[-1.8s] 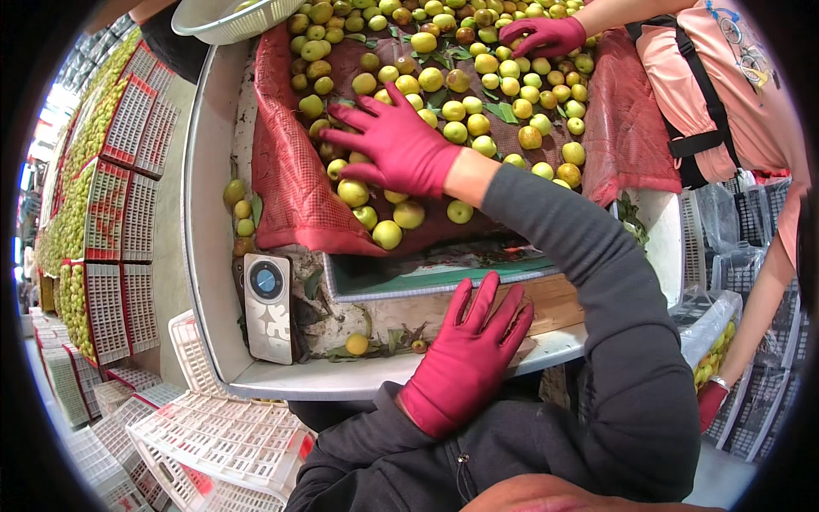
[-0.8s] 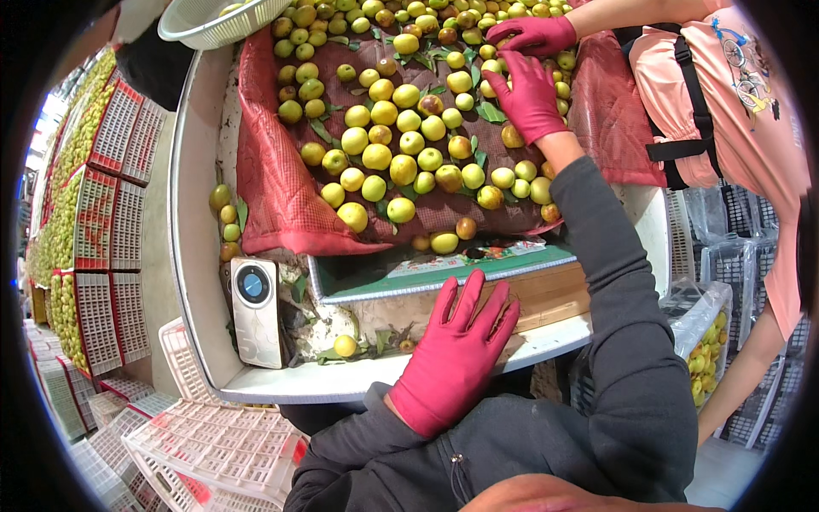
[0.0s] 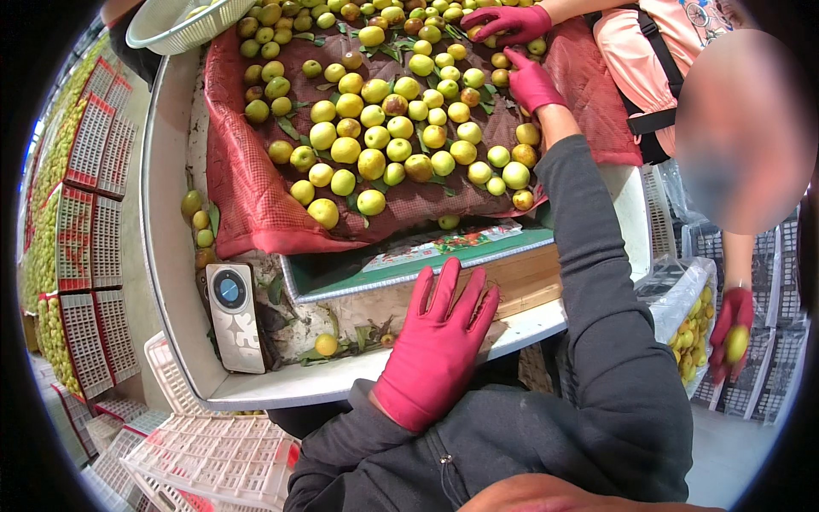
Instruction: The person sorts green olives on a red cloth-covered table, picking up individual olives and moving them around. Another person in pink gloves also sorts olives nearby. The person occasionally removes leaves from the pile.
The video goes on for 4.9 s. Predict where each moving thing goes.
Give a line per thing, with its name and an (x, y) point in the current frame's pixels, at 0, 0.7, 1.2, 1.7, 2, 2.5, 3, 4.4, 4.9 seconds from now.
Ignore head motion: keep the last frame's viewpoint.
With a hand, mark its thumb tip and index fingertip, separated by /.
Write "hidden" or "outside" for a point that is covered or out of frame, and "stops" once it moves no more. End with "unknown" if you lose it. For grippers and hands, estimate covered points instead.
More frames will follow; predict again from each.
left hand: (473, 355)/(496, 289) (487, 332)/(497, 288) (486, 326)/(498, 278) (480, 339)/(497, 290) (482, 339)/(498, 289) (476, 351)/(498, 291) (474, 351)/(501, 291) (489, 335)/(502, 283) (483, 348)/(496, 292)
right hand: (508, 70)/(501, 51) (397, 73)/(391, 94) (171, 300)/(135, 266) (390, 133)/(398, 82) (285, 145)/(266, 99) (329, 196)/(308, 158) (470, 63)/(492, 35) (358, 25)/outside (270, 129)/(250, 98)

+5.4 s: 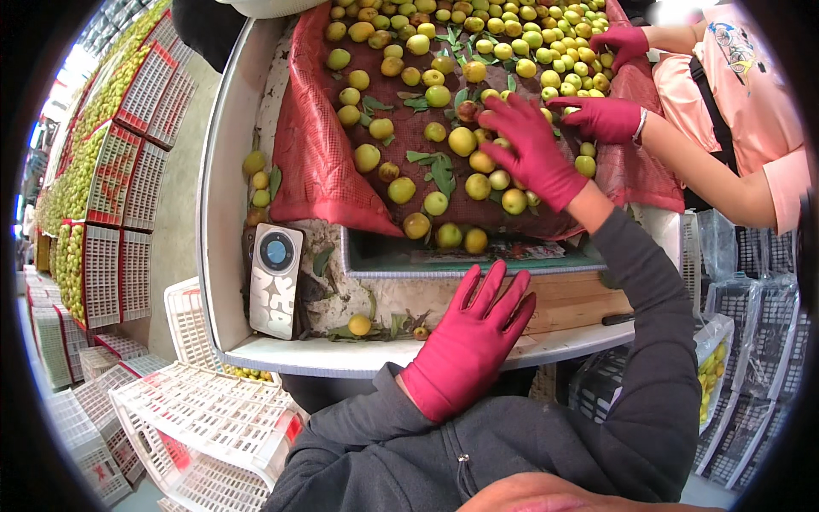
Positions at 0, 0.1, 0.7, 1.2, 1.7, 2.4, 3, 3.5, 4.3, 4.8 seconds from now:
small handful of olives: hidden hidden hidden (466, 110) (424, 139) (221, 237) hidden hidden hidden hidden
left hand: (498, 352)/(532, 296) (499, 350)/(531, 297) (513, 347)/(534, 298) (507, 348)/(532, 297) (505, 340)/(531, 290) (522, 332)/(530, 302) (503, 345)/(534, 295) (498, 347)/(529, 298) (501, 356)/(528, 299) (509, 347)/(532, 299)
right hand: (483, 148)/(480, 113) (483, 110)/(477, 79) (453, 69)/(457, 60) (441, 123)/(434, 106) (412, 156)/(410, 142) (177, 239)/(188, 225) (505, 126)/(508, 94) (420, 164)/(417, 110) (430, 135)/(434, 91) (388, 79)/(397, 40)

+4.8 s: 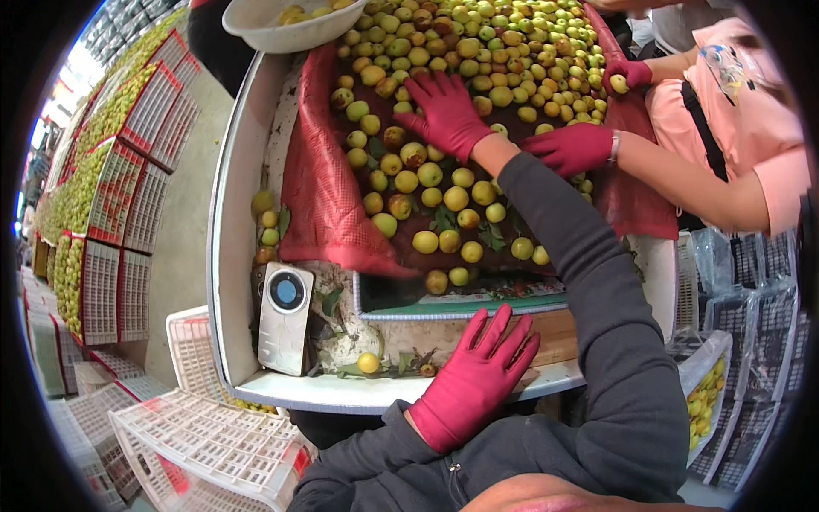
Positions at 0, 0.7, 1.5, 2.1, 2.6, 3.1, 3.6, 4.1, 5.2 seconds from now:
left hand: (515, 380)/(537, 335) (510, 389)/(537, 337) (507, 384)/(524, 319) (495, 393)/(527, 328) (504, 385)/(525, 329) (500, 388)/(528, 328) (493, 403)/(528, 331) (493, 388)/(521, 329) (498, 390)/(524, 330)
right hand: (398, 118)/(407, 78) (359, 168)/(346, 122) (457, 143)/(456, 106) (502, 145)/(519, 112) (445, 119)/(461, 79) (444, 212)/(440, 153) (388, 246)/(365, 194) (470, 260)/(453, 203) (462, 97)/(475, 62)

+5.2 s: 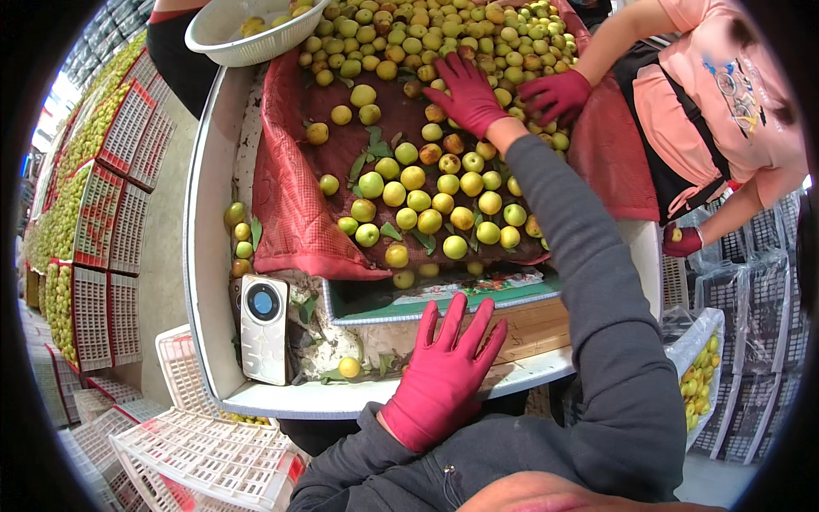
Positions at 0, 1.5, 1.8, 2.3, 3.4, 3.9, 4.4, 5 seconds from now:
left hand: (481, 385)/(501, 323) (481, 385)/(502, 319) (478, 385)/(507, 321) (481, 384)/(505, 322) (441, 242)/(428, 171) (430, 191)/(409, 129) (461, 226)/(468, 160) (520, 236)/(531, 182)
right hand: (423, 93)/(435, 57) (164, 253)/(146, 202) (358, 108)/(366, 70) (361, 216)/(343, 168) (471, 184)/(485, 135) (508, 199)/(517, 161) (538, 178)/(530, 153) (537, 177)/(527, 161)

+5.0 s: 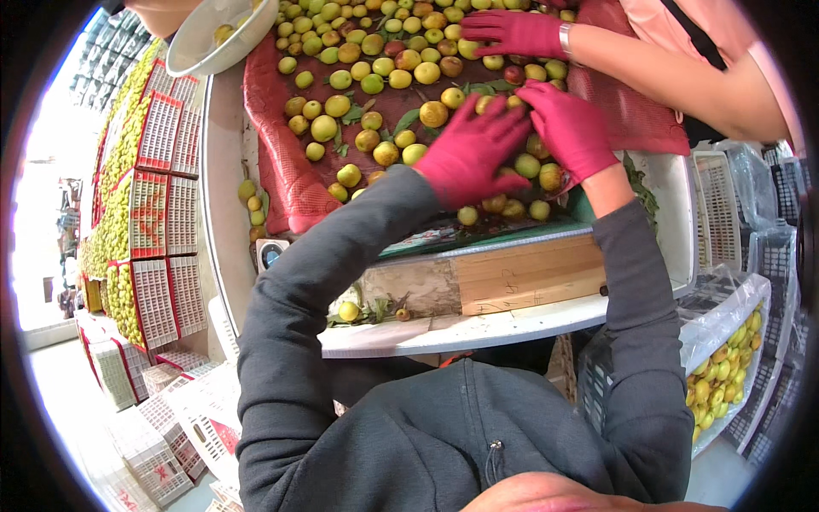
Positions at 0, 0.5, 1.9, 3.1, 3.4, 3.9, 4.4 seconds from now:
left hand: (520, 175)/(525, 114) (449, 126)/(430, 67) (486, 118)/(481, 75) (458, 139)/(452, 87) (496, 98)/(499, 54) (483, 157)/(495, 112) (426, 92)/(393, 52)
right hand: (535, 108)/(521, 91) (525, 116)/(511, 100) (507, 111)/(501, 95) (507, 119)/(504, 108) (512, 110)/(507, 105) stops

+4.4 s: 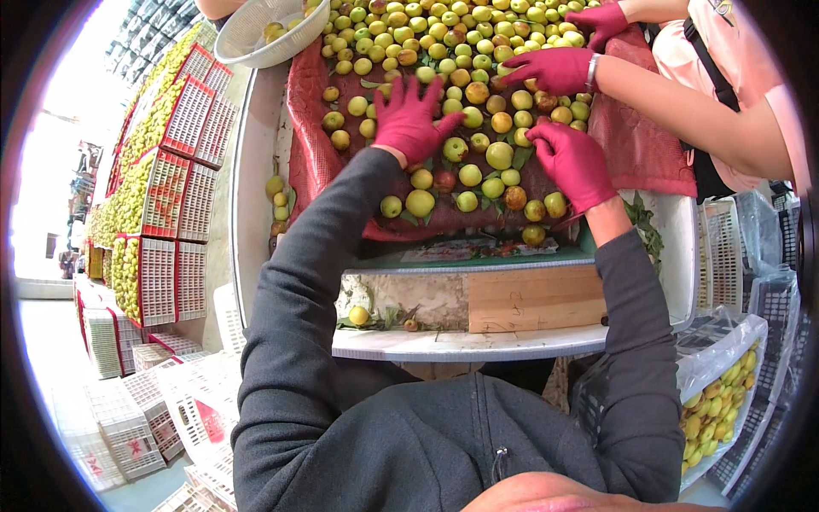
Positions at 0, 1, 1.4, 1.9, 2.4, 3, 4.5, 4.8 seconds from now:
left hand: (459, 117)/(433, 75) (515, 181)/(518, 125) (522, 143)/(522, 98) (534, 169)/(544, 118) (542, 239)/(569, 194) (502, 164)/(505, 114) (572, 172)/(586, 134) (580, 178)/(586, 141)
right hand: (537, 139)/(533, 135) (543, 141)/(539, 136) (542, 145)/(538, 145) (567, 118)/(556, 108) (569, 124)/(557, 112) (562, 122)/(552, 115) (579, 120)/(567, 109) (579, 119)/(566, 109)

